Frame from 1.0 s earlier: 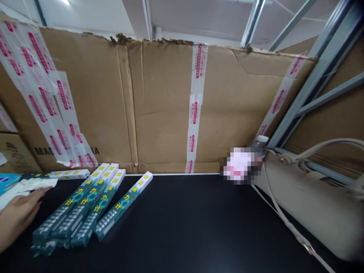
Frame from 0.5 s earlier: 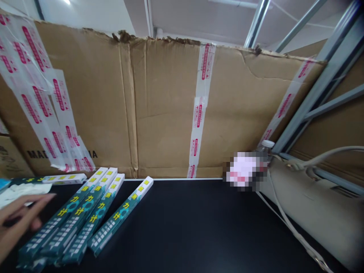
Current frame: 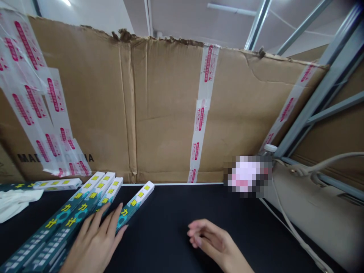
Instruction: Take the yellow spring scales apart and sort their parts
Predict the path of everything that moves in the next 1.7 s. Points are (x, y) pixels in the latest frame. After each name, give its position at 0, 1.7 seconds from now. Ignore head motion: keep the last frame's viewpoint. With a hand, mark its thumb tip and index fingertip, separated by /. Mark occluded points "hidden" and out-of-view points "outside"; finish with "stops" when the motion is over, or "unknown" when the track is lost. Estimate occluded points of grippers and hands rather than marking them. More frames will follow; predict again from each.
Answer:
teal and white scale box: (127, 212) (135, 234)
teal and white scale box: (101, 206) (128, 215)
teal and white scale box: (77, 216) (141, 200)
teal and white scale box: (60, 216) (137, 187)
left hand: (125, 232)/(126, 213) (132, 205)/(140, 177)
right hand: (194, 235)/(188, 229) (170, 231)/(163, 221)

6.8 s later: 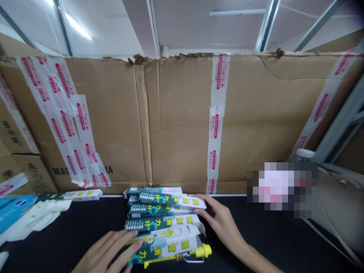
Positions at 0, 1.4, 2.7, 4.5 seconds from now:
teal and white scale box: (172, 200) (124, 209) stops
teal and white scale box: (162, 247) outside (165, 267) (107, 217)
left hand: (119, 252)/(139, 241) outside/(153, 264) outside/(149, 251) (89, 225)/(93, 214)
right hand: (197, 208)/(195, 197) (217, 266)/(211, 261) (210, 262)/(206, 255) (214, 254)/(208, 250)

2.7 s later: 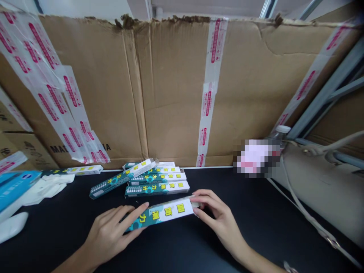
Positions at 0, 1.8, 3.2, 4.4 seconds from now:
teal and white scale box: (122, 179) (122, 179) (104, 180) (110, 181)
teal and white scale box: (159, 213) (109, 186) (108, 195) hidden
yellow spring scale: (166, 205) (166, 205) (169, 216) (173, 220)
left hand: (141, 221)/(147, 204) (94, 192)/(96, 184) (93, 196)/(87, 185) (98, 193)/(100, 178)
right hand: (193, 207)/(191, 204) (197, 204)/(193, 201) (190, 222)/(182, 210) (170, 205)/(160, 187)

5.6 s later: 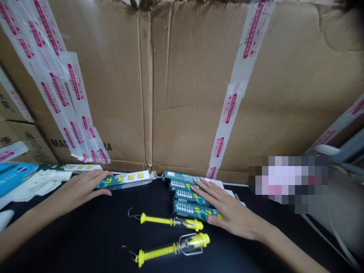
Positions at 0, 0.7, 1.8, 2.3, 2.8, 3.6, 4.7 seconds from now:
teal and white scale box: (121, 180) (117, 179) (130, 173) (126, 172) stops
teal and white scale box: (124, 186) (127, 192) (126, 181) (131, 181) (126, 180) stops
teal and white scale box: (208, 213) (209, 212) (210, 214) (213, 213) (211, 212) (191, 215) (156, 209)
left hand: (110, 190)/(112, 175) (115, 200)/(119, 186) (120, 186)/(120, 169) (122, 186)/(126, 171) (117, 185)/(123, 170) (141, 241)/(136, 198) (132, 203)/(132, 203)
right hand: (203, 221)/(192, 188) (202, 221)/(192, 188) (223, 220)/(227, 195) (227, 220)/(237, 194) (232, 221)/(226, 209) (218, 228)/(211, 217) (193, 217)/(197, 207)

